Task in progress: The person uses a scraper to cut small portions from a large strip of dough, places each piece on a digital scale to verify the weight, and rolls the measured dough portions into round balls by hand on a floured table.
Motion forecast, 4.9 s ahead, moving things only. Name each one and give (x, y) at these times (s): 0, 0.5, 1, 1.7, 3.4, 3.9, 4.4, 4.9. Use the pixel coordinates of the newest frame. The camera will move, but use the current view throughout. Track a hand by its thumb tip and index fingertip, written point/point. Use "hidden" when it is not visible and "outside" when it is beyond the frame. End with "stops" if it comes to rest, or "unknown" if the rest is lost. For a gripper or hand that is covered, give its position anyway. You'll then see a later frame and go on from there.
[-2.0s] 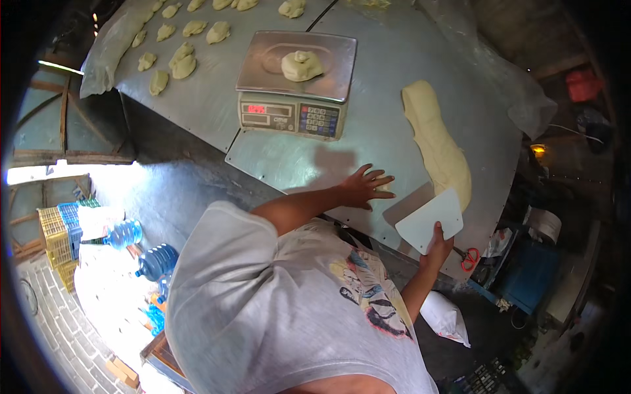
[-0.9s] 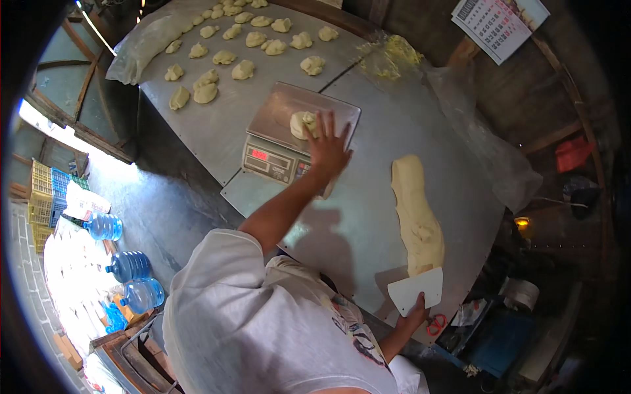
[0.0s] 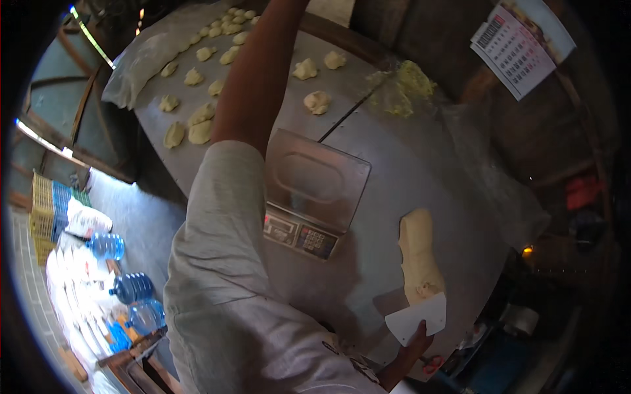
white plastic dough scraper: (416, 318) (428, 340) (443, 306) (379, 335) (407, 261) (403, 264) (353, 282) (383, 320)
large strip of dough: (420, 256) (420, 267) (400, 271) (340, 308) (403, 306) (410, 316) stops
dough portion: hidden hidden hidden hidden hidden hidden (340, 286) (315, 190)
left hand: outside (424, 226)/(425, 215) (429, 231)/(423, 207) (344, 292)/(328, 271) (368, 289)/(368, 258) (344, 302)/(347, 280) (341, 293)/(334, 271) (353, 264)/(357, 247)
right hand: (423, 320)/(431, 313) (433, 341)/(441, 338) (440, 309)/(442, 302) (380, 341)/(382, 337) (413, 272)/(414, 267) (405, 264)/(410, 259) (352, 285)/(358, 277) (388, 319)/(398, 311)

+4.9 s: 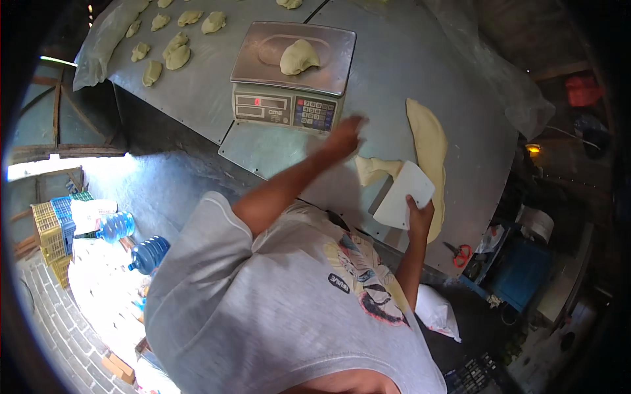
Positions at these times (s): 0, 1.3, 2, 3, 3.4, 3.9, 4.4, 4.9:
white plastic dough scraper: (404, 195) (363, 166) (405, 194) (388, 188) (349, 161) (402, 202) (399, 196) (357, 173)
left hand: (358, 135)/(358, 115) (355, 169)/(351, 158) (367, 163)/(357, 141) (342, 175)/(340, 164) (339, 168)/(335, 153) (349, 171)/(353, 156) (353, 172)/(350, 162) (344, 175)/(341, 167)
right hand: (410, 192)/(418, 184) (366, 161)/(374, 157) (408, 191)/(417, 182) (391, 187)/(400, 177) (351, 163)/(362, 154) (406, 200)/(417, 191) (405, 194)/(412, 182) (360, 175)/(368, 166)

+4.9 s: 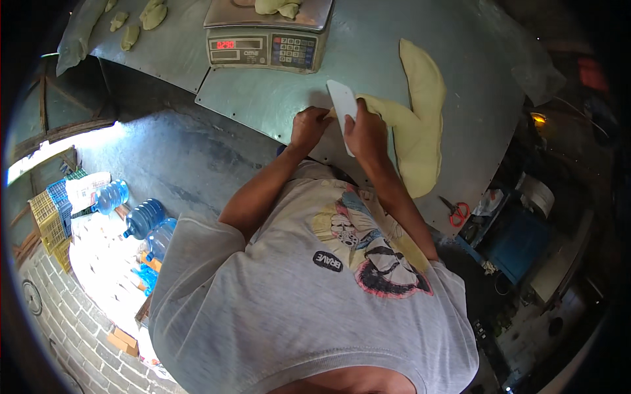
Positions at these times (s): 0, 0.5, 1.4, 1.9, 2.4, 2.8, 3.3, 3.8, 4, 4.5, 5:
white plastic dough scraper: (344, 113) (356, 118) (365, 128) (342, 106) (378, 135) (379, 133) (386, 130) (388, 118) (416, 143) (459, 142) (413, 96)
dough portion: (276, 6) (276, 6) (276, 6) (276, 6) (276, 6) outside hidden hidden hidden hidden hidden
left hand: (331, 117)/(328, 109) (324, 45)/(305, 33) (335, 116)/(336, 109) (328, 107)/(326, 97) (308, 29)/outside outside unknown
right hand: (347, 116)/(357, 106) (359, 113)/(367, 101) (366, 122)/(374, 111) (345, 105)/(356, 97) (384, 132)/(393, 123) (385, 130)/(398, 120) (394, 128)/(403, 116) (396, 116)/(403, 104) (425, 139)/(433, 131) (459, 140)/(471, 133) (419, 107)/(422, 103)

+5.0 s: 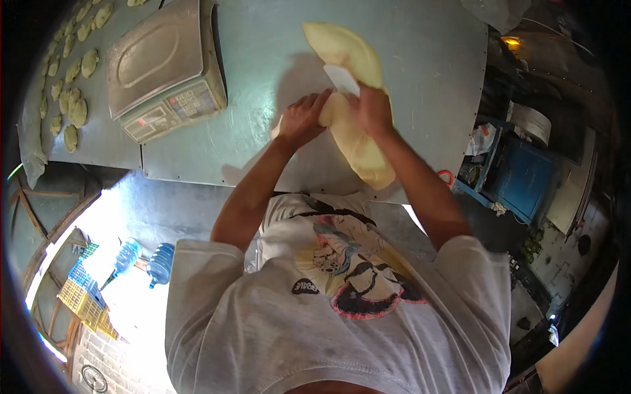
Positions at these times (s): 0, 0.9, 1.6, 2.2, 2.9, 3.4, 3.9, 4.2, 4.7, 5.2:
white plastic dough scraper: (342, 81) (320, 136) (302, 119) (340, 137) (339, 135) (353, 142) (363, 151) (360, 146) (320, 138) (318, 116)
dough portion: hidden (149, 53) (139, 66) stops
left hand: (327, 122)/(331, 90) (159, 48)/(141, 40) (277, 95)/(259, 85) (312, 144)/(305, 127) (266, 107)/(264, 91) (317, 121)/(316, 109) (189, 49)/(176, 37) (165, 55)/(155, 48) (286, 140)/(286, 126) (226, 84)/(206, 64)
right hand: (353, 91)/(356, 84) (324, 134)/(332, 119) (304, 113)/(314, 99) (341, 140)/(350, 122) (342, 132)/(349, 117) (358, 140)/(368, 122) (370, 150)/(379, 133) (366, 147)/(377, 128) (322, 137)/(333, 123) (319, 111)/(330, 94)

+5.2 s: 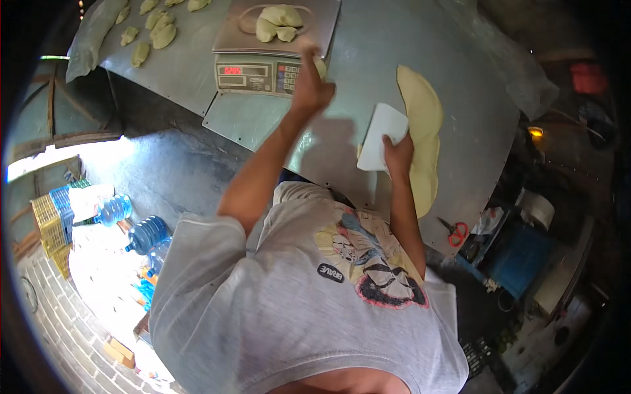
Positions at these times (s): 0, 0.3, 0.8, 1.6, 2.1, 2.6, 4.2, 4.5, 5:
white plastic dough scraper: (383, 137) (416, 168) (430, 182) (414, 167) (430, 170) (402, 148) (395, 176) (390, 185) (366, 154)
dough portion: (278, 23) (278, 23) (278, 23) (250, 6) outside hidden outside stops
dough portion: hidden hidden hidden hidden hidden hidden (281, 18) (261, 16) (261, 16)
left hand: (326, 78)/(318, 53) (340, 93)/(336, 73) (386, 163)/(394, 153) (256, 2)/outside outside (385, 169)/(396, 147) (299, 45)/(282, 18) (368, 160)/(379, 148) (337, 61)/(325, 43)
right hand: (385, 133)/(397, 123) (420, 166)/(431, 157) (439, 181)/(448, 173) (421, 167)/(431, 159) (436, 173)/(445, 168) (411, 164)/(410, 165) (399, 176)/(409, 168) (395, 187)/(408, 179) (371, 153)/(382, 145)

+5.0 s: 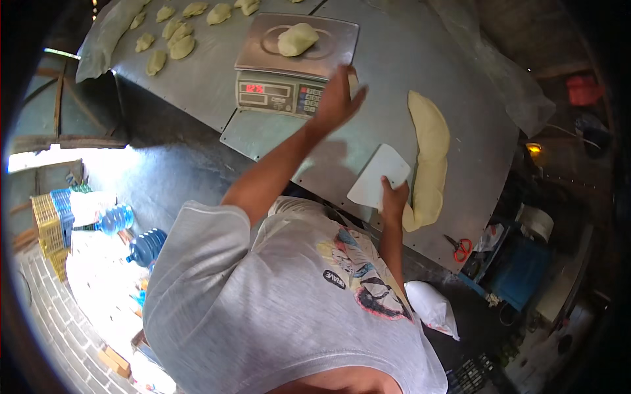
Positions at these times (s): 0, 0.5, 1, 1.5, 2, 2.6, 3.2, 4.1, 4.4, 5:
white plastic dough scraper: (380, 176) (406, 201) (385, 177) (417, 211) (414, 198) (425, 202) (409, 198) (386, 168) (410, 195) (384, 174)
dough portion: (297, 39) (297, 39) (297, 39) (297, 39) (291, 36) (165, 9) (207, 52) stops
dough portion: hidden hidden hidden hidden hidden hidden hidden (341, 125) (291, 46) (291, 46)
left hand: (359, 88)/(349, 71) (381, 200)/(385, 191) (341, 52)/(322, 35) (384, 204)/(385, 185) (330, 58)/(315, 20) (195, 14)/(169, 6) (389, 218)/(401, 194) (348, 127)/(335, 99) (338, 81)/(337, 64) (361, 104)/(348, 89)
right hand: (385, 175)/(394, 168) (407, 203)/(418, 197) (392, 176)/(401, 167) (424, 211)/(434, 205) (419, 198)/(430, 190) (431, 203)/(441, 197) (418, 214)/(423, 212) (390, 166)/(396, 158) (410, 188)/(420, 180) (388, 171)/(399, 162)

